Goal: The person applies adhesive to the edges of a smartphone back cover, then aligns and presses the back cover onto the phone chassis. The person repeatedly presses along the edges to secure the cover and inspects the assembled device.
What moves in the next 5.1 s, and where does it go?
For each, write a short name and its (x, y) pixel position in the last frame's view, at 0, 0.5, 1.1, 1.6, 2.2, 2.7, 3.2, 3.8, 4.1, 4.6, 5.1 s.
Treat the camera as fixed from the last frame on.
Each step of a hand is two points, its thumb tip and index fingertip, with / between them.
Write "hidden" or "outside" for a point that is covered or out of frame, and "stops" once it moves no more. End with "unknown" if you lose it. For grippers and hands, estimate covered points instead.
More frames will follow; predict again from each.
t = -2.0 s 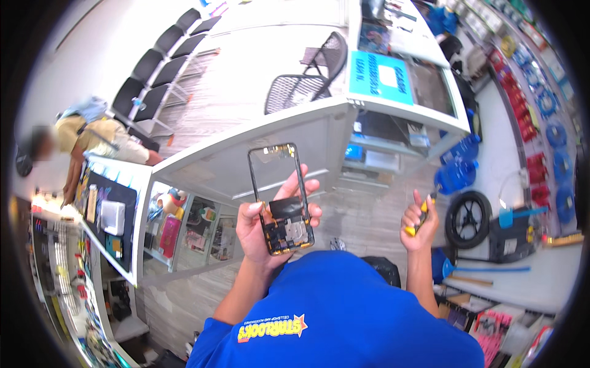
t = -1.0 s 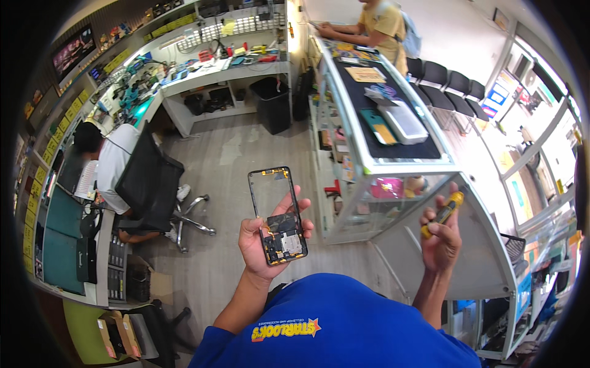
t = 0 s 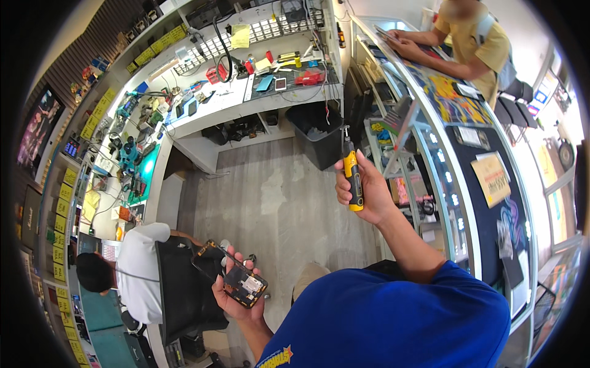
black phone back housing frame: (230, 274) (210, 148) (217, 136) (232, 97) (303, 108) (373, 241) (448, 264) (506, 199) (508, 196) (516, 208) (514, 207)
yellow and black rotary tool: (352, 177) (299, 113) (286, 71) (274, 59) hidden hidden hidden hidden hidden hidden hidden
left hand: (218, 276)/(232, 248) (203, 147)/(217, 138) (212, 131)/(219, 134) (225, 92)/(242, 97) (270, 102)/(289, 114) (372, 197)/(376, 200) (466, 229)/(467, 232) (482, 141)/(485, 137) (470, 151)/(472, 127) (463, 152)/(467, 124) (461, 152)/(463, 125)
right hand: (361, 154)/(338, 168) (299, 102)/(293, 109) (286, 76)/(287, 68) (271, 68)/(271, 70) (327, 103)/(322, 107) (404, 280)/(374, 242) (465, 272)/(453, 239) (524, 205)/(509, 188) (514, 191)/(514, 192) (517, 205)/(518, 209) (516, 206)/(514, 206)

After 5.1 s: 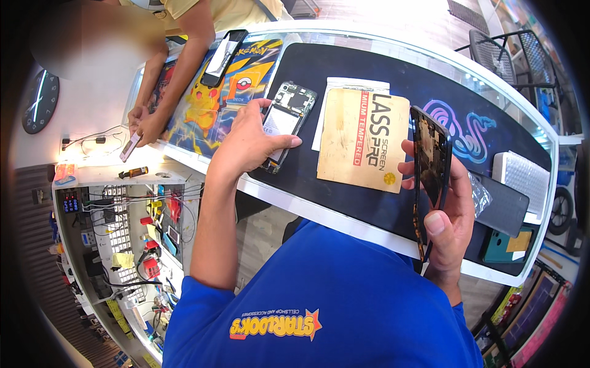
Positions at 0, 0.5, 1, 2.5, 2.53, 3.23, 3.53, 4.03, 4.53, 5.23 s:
black phone back housing frame: (431, 182) (441, 179) (421, 188) (400, 152) (396, 153) (362, 160) (363, 144) (381, 136) (379, 134) (375, 141)
phone chassis with exposed battery: (284, 125) (292, 124) (285, 125) (287, 131) (287, 135) (268, 144) (258, 138) (270, 138) (273, 146) (268, 147)
left hand: (295, 142)/(261, 101) (304, 143)/(269, 104) (299, 144)/(266, 104) (273, 123)/(303, 97) (272, 125)/(303, 97) (259, 147)/(325, 119) (258, 153)/(318, 111) (267, 148)/(327, 113) (274, 174)/(339, 127) (271, 173)/(328, 122)
right hand: (429, 216)/(431, 142) (445, 211)/(443, 138) (417, 204)/(425, 142) (452, 142)/(403, 120) (448, 141)/(401, 119) (411, 148)/(354, 139) (426, 161)/(372, 133) (445, 161)/(394, 124) (452, 159)/(397, 118) (443, 154)/(388, 110)

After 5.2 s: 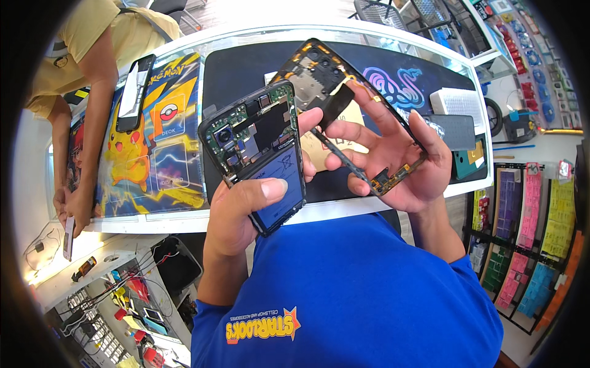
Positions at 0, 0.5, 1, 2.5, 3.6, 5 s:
black phone back housing frame: (348, 118) (368, 114) (370, 116) (345, 107) (250, 140) (215, 148)
phone chassis with exposed battery: (257, 158) (280, 148) (280, 151) (274, 160) (223, 163) (212, 180)
left hand: (273, 186)/(296, 115) (277, 167)/(340, 102) (280, 161)/(334, 109) (216, 123)/(285, 95) (182, 135)/(225, 98) (151, 170)/(202, 118)
right hand: (417, 106)/(347, 86) (433, 138)/(369, 91) (440, 132)/(373, 93) (368, 161)/(342, 98) (286, 197)/(247, 131) (248, 196)/(212, 147)

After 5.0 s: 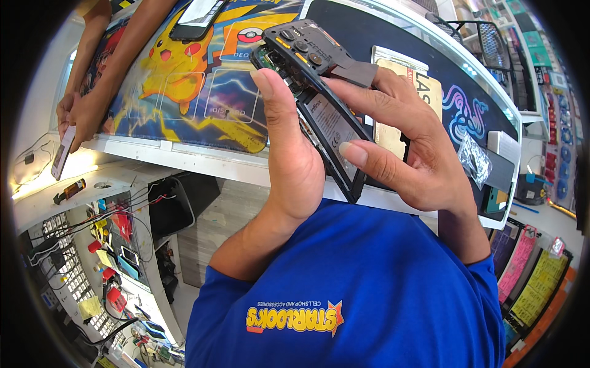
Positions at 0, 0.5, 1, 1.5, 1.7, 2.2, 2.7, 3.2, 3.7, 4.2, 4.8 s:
black phone back housing frame: (336, 90) (338, 87) (344, 84) (353, 74) (357, 73) (368, 72) (364, 71) (365, 70) (346, 77) (328, 84) (326, 81)
phone chassis with exposed battery: (313, 124) (317, 122) (318, 122) (319, 119) (321, 119) (328, 117) (324, 117) (327, 115) (325, 114) (323, 96) (324, 95)
left hand: (236, 79)/(324, 52) (239, 77)/(326, 47) (244, 74)/(339, 48) (240, 77)/(352, 59) (244, 70)/(362, 49) (260, 77)/(363, 53) (242, 82)/(352, 57) (230, 84)/(342, 43) (237, 75)/(335, 37) (226, 76)/(317, 32) (220, 76)/(325, 22)
right hand: (354, 158)/(331, 87) (360, 164)/(331, 90) (364, 168)/(332, 93) (375, 173)/(338, 92) (381, 168)/(343, 91) (390, 171)/(354, 94) (386, 169)/(349, 94) (385, 167)/(351, 95) (374, 156)/(351, 80) (340, 160)/(357, 75) (349, 153)/(361, 67)

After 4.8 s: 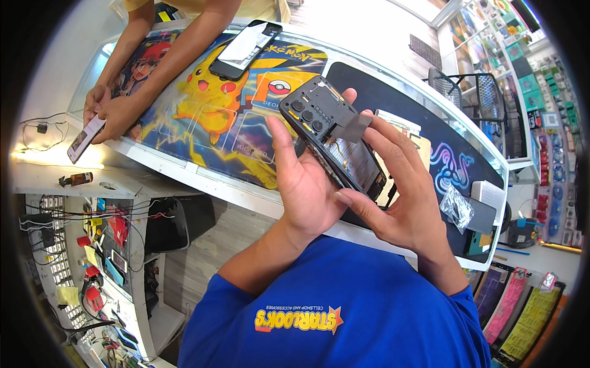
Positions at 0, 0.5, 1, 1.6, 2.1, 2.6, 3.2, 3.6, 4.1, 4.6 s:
black phone back housing frame: (338, 140) (338, 133) (340, 137) (334, 142) (353, 164) (373, 163) (379, 166) (379, 171) (368, 193) (368, 208)
phone chassis with exposed battery: (336, 150) (335, 147) (338, 147) (333, 151) (355, 171) (373, 171) (377, 174) (379, 178) (368, 200) (368, 214)
left hand: (259, 121)/(343, 91) (273, 118)/(336, 86) (275, 117)/(337, 87) (298, 108)/(338, 89) (336, 125)/(369, 103) (353, 132)/(371, 125) (362, 133)/(378, 131) (362, 134)/(376, 120) (334, 135)/(371, 123) (335, 149)/(389, 160)
right hand: (349, 197)/(366, 131) (354, 183)/(371, 122) (349, 195)/(369, 129) (347, 212)/(354, 160) (383, 138)/(360, 138) (402, 151)/(381, 140) (403, 152)/(380, 141) (398, 161)/(383, 141) (378, 175)/(383, 140) (381, 172)/(373, 148)

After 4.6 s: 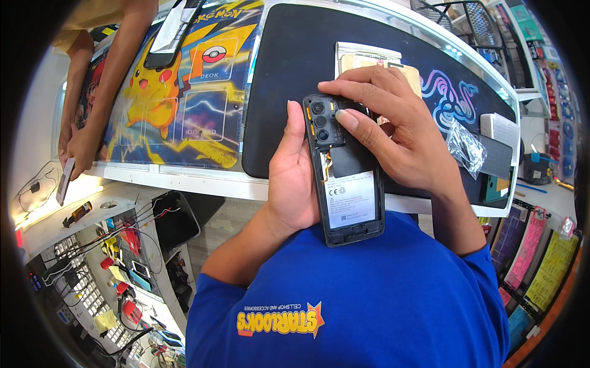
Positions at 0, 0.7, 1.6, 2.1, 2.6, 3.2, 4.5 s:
black phone back housing frame: (343, 168) (353, 165) (268, 110) (259, 114) (257, 112) (250, 114) (270, 121)
phone chassis with exposed battery: (345, 175) (354, 172) (274, 115) (264, 119) (261, 117) (255, 117) (276, 125)
left hand: (287, 104)/(361, 101) (296, 98)/(372, 101) (174, 124)/(219, 44) (155, 140)/(203, 43) (153, 136)/(204, 42) (184, 115)/(187, 76) (186, 92)/(194, 70)
right hand: (350, 119)/(334, 90) (361, 118)/(344, 88) (316, 183)/(319, 91) (316, 184)/(317, 95) (313, 184)/(310, 95) (311, 204)/(311, 96) (383, 155)/(346, 115)

